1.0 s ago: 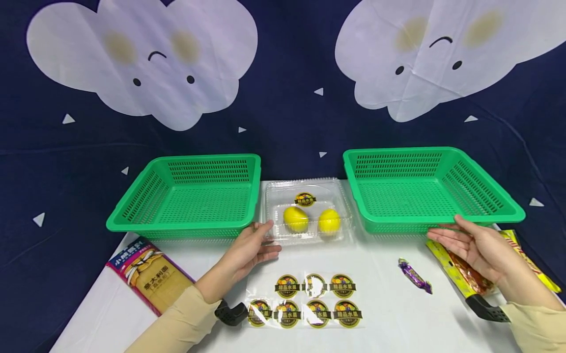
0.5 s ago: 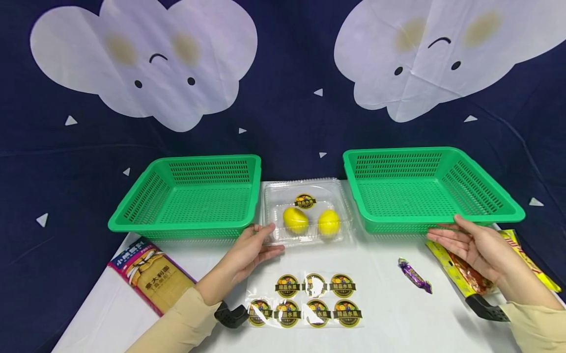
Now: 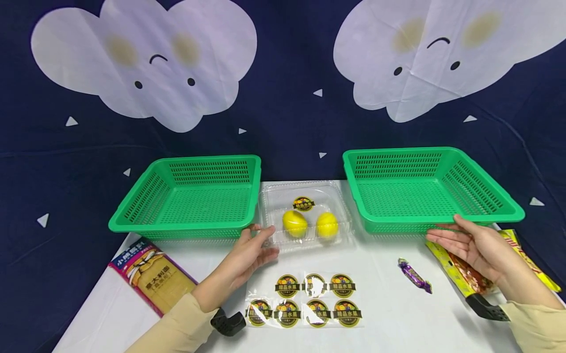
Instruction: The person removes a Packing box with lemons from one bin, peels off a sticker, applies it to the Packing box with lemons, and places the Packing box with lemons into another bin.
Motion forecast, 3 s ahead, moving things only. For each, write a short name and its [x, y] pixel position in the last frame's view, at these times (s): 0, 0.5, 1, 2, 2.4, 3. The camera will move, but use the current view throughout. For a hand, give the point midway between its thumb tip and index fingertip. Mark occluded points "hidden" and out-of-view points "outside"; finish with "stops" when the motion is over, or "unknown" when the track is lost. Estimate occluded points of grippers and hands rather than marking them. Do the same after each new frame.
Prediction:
clear plastic box with lemons: [304, 215] [306, 216] [308, 223] [319, 193] [355, 173] [402, 155]
left hand: [270, 229] [271, 222] [269, 227] [271, 201] [307, 177] [360, 155]

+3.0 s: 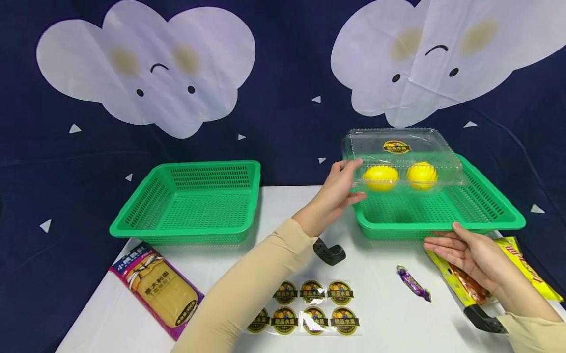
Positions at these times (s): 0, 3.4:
clear plastic box with lemons: [401, 162] [419, 192]
left hand: [358, 161] [393, 183]

